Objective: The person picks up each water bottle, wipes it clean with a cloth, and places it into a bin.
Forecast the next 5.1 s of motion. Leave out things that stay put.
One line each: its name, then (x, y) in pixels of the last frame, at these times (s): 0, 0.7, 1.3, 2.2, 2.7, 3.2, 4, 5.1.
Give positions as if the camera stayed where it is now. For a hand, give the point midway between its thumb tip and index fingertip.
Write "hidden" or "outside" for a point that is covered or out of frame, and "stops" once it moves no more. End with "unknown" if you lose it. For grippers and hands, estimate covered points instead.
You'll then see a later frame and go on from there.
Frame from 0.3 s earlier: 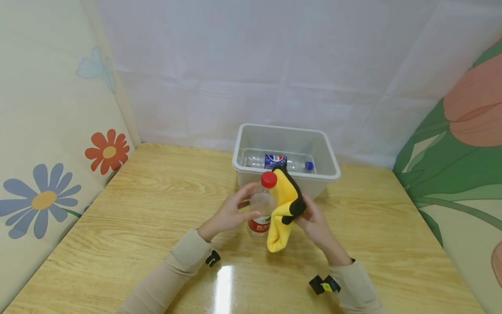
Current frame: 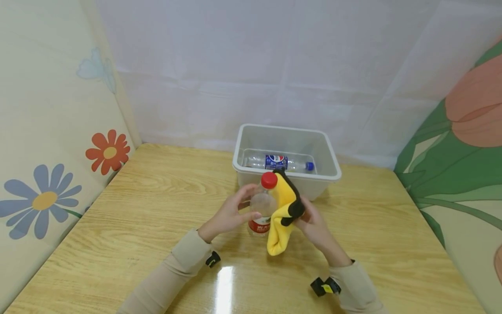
yellow cloth with black trim: (285, 211) (281, 219) (281, 221) (291, 213) (294, 207) (295, 202) (294, 199) (290, 201)
right hand: (296, 209) (290, 215) (290, 216) (303, 215) (307, 209) (309, 205) (309, 204) (303, 202)

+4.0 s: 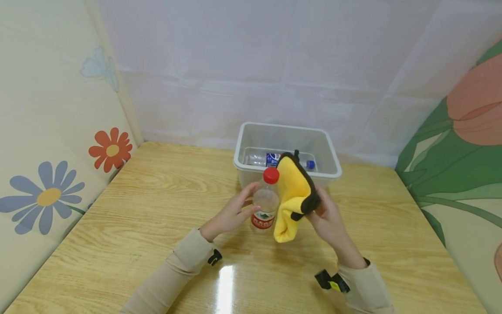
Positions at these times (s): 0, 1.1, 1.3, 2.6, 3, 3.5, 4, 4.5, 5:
yellow cloth with black trim: (294, 196) (290, 199) (288, 201) (281, 218) (282, 218) (285, 212) (289, 203) (290, 193) (288, 192)
right hand: (309, 201) (303, 200) (302, 201) (290, 213) (292, 214) (296, 212) (303, 205) (304, 195) (301, 193)

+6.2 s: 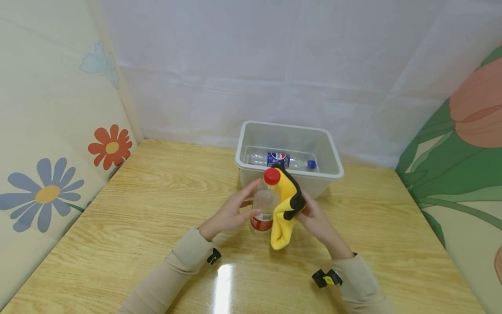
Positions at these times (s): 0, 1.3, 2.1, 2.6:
clear water bottle with red cap and red label: (265, 201) (265, 194) (266, 140) (267, 120)
yellow cloth with black trim: (286, 207) (295, 221) (308, 228) (310, 228)
left hand: (264, 196) (266, 192) (264, 134) (268, 111)
right hand: (296, 201) (308, 218) (320, 223) (322, 224)

